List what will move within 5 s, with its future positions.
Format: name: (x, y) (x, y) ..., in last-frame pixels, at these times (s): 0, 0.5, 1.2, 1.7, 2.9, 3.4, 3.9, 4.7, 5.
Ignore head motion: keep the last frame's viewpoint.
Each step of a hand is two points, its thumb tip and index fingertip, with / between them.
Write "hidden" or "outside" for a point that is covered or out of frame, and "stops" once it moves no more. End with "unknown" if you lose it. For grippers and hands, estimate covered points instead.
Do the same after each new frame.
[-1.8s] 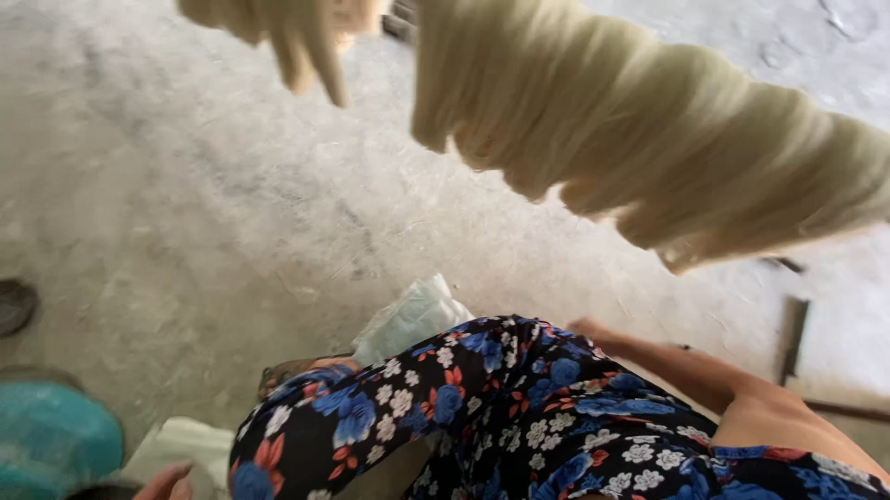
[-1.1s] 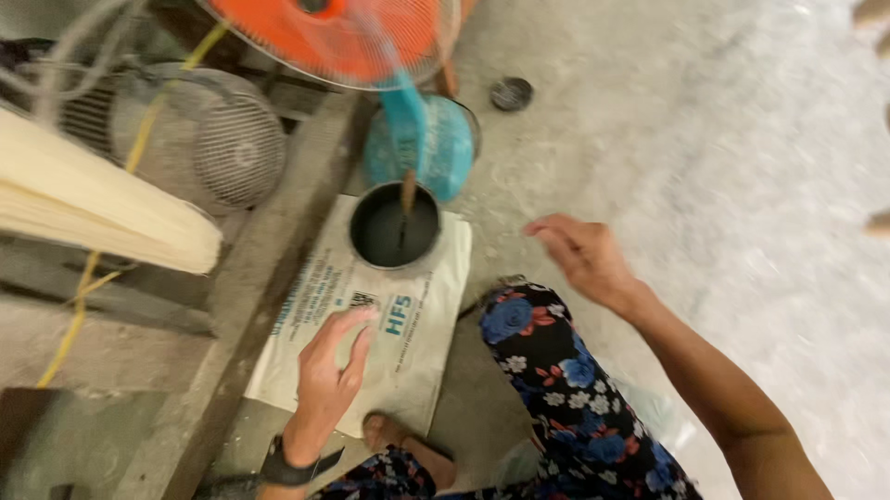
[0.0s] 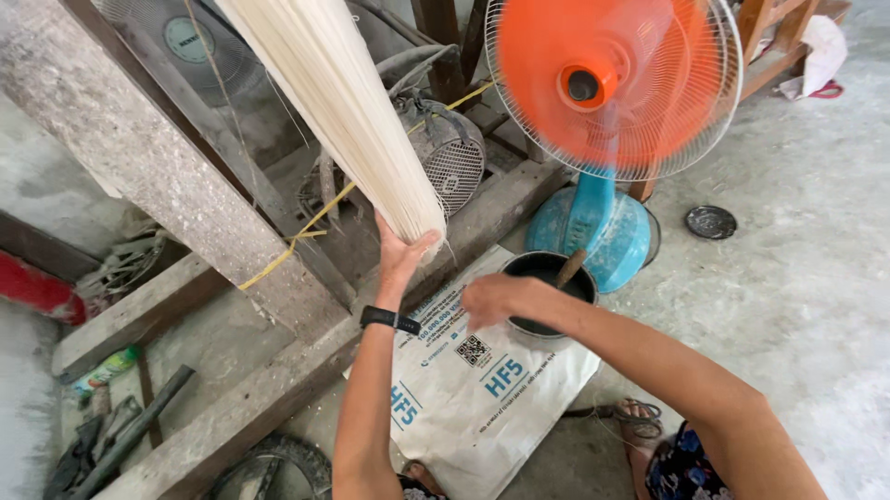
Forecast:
long bundle of pale noodle strands: (348, 118) (302, 126) (344, 172) (350, 183) (340, 181) (342, 184) (344, 188) (347, 192) (349, 194)
left hand: (446, 235)/(379, 200) (426, 271)/(413, 268) (431, 292)/(424, 282) (429, 293)/(422, 284) (439, 301)/(429, 289) (437, 304)/(430, 291) (438, 307)/(430, 297) (442, 311)/(434, 302) (443, 314)/(435, 306)
right hand: (467, 347)/(482, 329) (441, 285)/(436, 241) (425, 291)/(440, 288) (422, 294)/(430, 281) (423, 292)/(446, 291) (424, 291)/(449, 295) (426, 297)/(452, 296) (431, 302)/(457, 300) (432, 307)/(455, 298)

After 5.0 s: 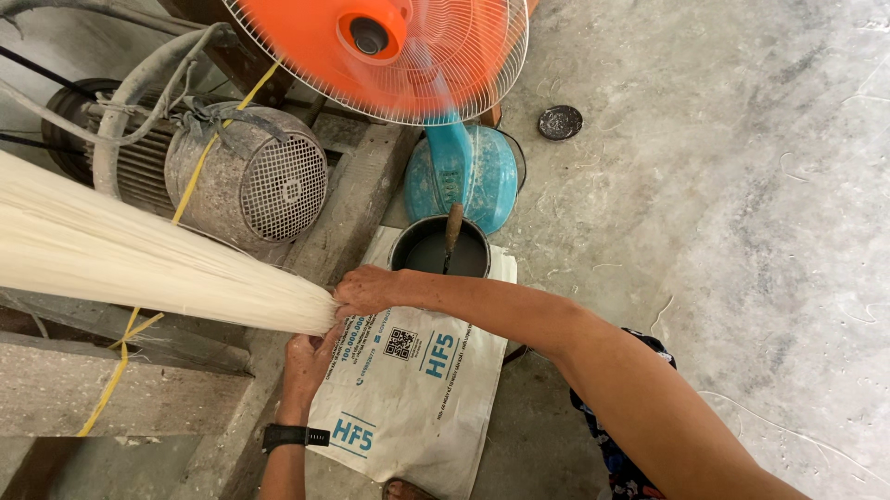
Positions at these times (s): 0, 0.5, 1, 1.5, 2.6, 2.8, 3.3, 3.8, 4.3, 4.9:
long bundle of pale noodle strands: (153, 261) (162, 263) (168, 262) (175, 262) (192, 259) (196, 257) (201, 258) (215, 266) (226, 251) (235, 258)
left hand: (344, 331)/(333, 325) (348, 332)/(336, 335) (352, 330)/(338, 333) (352, 333)/(339, 334) (361, 337)/(352, 342) (363, 337)/(353, 341) (366, 334)/(354, 344) (372, 339)/(358, 350) (374, 344)/(363, 355) (380, 357)/(371, 356)
right hand: (322, 337)/(345, 312) (322, 338)/(343, 313) (329, 337)/(346, 314) (332, 335)/(346, 314) (337, 336)/(353, 314) (341, 337)/(354, 314) (345, 337)/(357, 315) (350, 334)/(364, 315) (352, 331)/(365, 312) (361, 331)/(366, 312)

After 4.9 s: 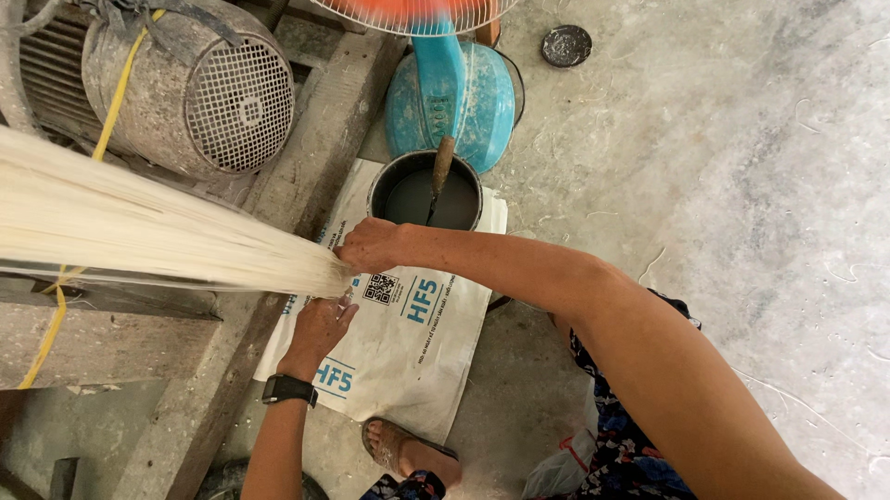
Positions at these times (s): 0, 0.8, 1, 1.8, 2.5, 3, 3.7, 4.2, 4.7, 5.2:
long bundle of pale noodle strands: (164, 228) (144, 231) (144, 231) (144, 231) (144, 231) (144, 231) (144, 231) (144, 231) (144, 231) (27, 277)
left hand: (359, 310)/(350, 308) (358, 316)/(356, 300) (357, 316)/(355, 301) (355, 318)/(354, 301) (361, 320)/(362, 302) (361, 324)/(363, 308) (362, 315)/(363, 299) (338, 342)/(336, 327) (217, 288)/(209, 279) (116, 247)/(139, 211)
right hand: (339, 287)/(344, 266) (366, 280)/(368, 262) (367, 277)/(368, 266) (369, 268)/(377, 267) (376, 276)/(384, 270) (386, 279)/(393, 274) (385, 289)/(395, 286) (407, 261)/(415, 263) (414, 256)/(418, 256) (424, 253)/(426, 252)

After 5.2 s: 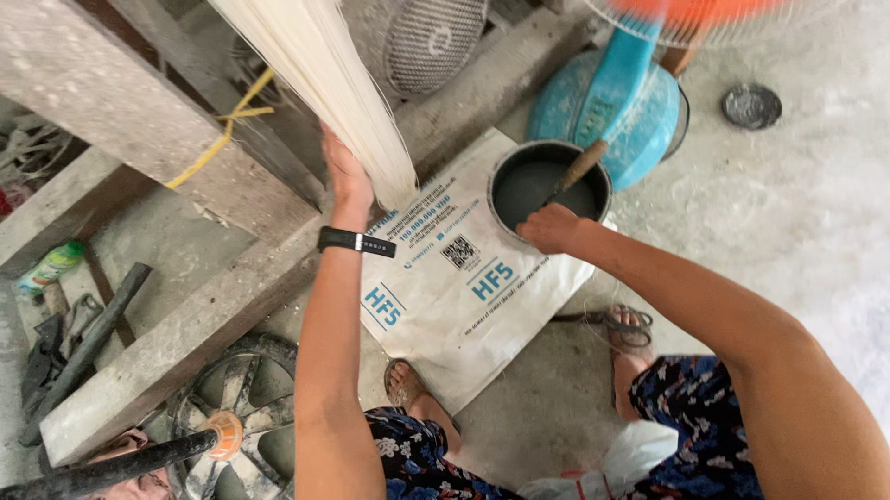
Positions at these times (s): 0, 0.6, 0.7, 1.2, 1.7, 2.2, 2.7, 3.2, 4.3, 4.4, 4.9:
long bundle of pale noodle strands: (334, 90) (370, 71) (382, 70) (380, 70) (377, 83) (377, 83) (371, 89) (374, 81) (405, 130) (408, 133) (398, 127)
left hand: (310, 109)/(335, 88) (385, 132)/(435, 107) (386, 133)/(439, 116) (380, 123)/(418, 110) (381, 132)/(442, 128) (408, 128)/(450, 126) (418, 154)/(455, 139) (412, 148)/(455, 138) (432, 151)/(470, 153) (435, 150)/(471, 152) (422, 156)/(466, 155)
right hand: (527, 241)/(529, 240) (526, 245)/(519, 232) (524, 245)/(516, 232) (527, 243)/(521, 237) (526, 248)/(528, 245) (533, 247)/(529, 243) (531, 252)/(530, 248) (538, 255)/(536, 252) (551, 277)/(551, 271) (552, 278)/(552, 274) (543, 270)/(543, 269)

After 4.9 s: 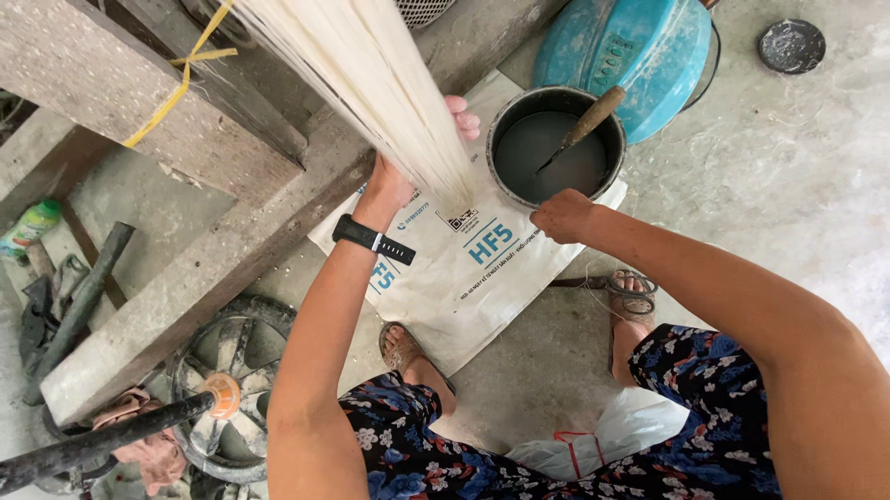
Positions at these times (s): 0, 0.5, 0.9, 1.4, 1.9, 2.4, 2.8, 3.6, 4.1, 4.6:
long bundle of pale noodle strands: (373, 86) (341, 72) (323, 63) (321, 63) (322, 66) (321, 70) (329, 72) (316, 64) (235, 31) (240, 25)
left hand: (412, 113)/(466, 111) (350, 97)/(418, 85) (341, 98)/(397, 66) (386, 102)/(414, 80) (422, 117)/(422, 81) (407, 114)/(439, 99) (414, 118)/(451, 108) (403, 133)/(442, 107) (310, 119)/(362, 97) (306, 137)/(359, 80)

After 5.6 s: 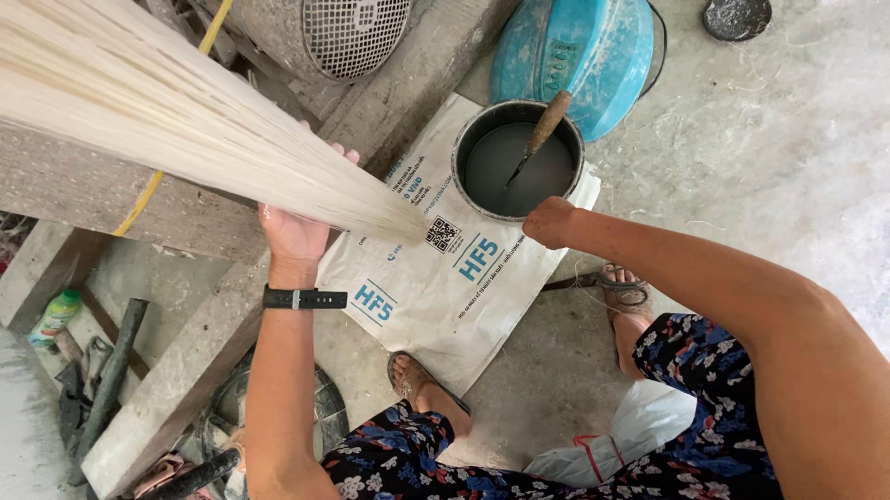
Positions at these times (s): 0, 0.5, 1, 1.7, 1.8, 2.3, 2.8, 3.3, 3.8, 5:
long bundle of pale noodle strands: (195, 128) (234, 144) (262, 149) (239, 168) (242, 165) (285, 149) (260, 131) (249, 110) (126, 34) (254, 114)
dark metal scissors: (595, 282) (595, 282) (595, 282) (595, 282) (595, 282) (596, 275) (598, 275) (537, 167) hidden hidden
left hand: (259, 195)/(302, 131) (330, 181)/(362, 151) (378, 192)/(397, 156) (210, 228)/(259, 162) (208, 226)/(248, 162) (335, 168)/(328, 135) (360, 167)/(329, 131) (341, 145)/(332, 117) (333, 159)/(321, 128) (313, 131)/(314, 105)
right hand: (535, 242)/(535, 240) (544, 247)/(542, 241) (531, 252)/(532, 248) (600, 250)/(597, 237) (608, 272)/(606, 257) (624, 292)/(617, 273) (621, 292)/(620, 270) (569, 185)/(581, 164) (560, 195)/(565, 188) (555, 201)/(560, 203)

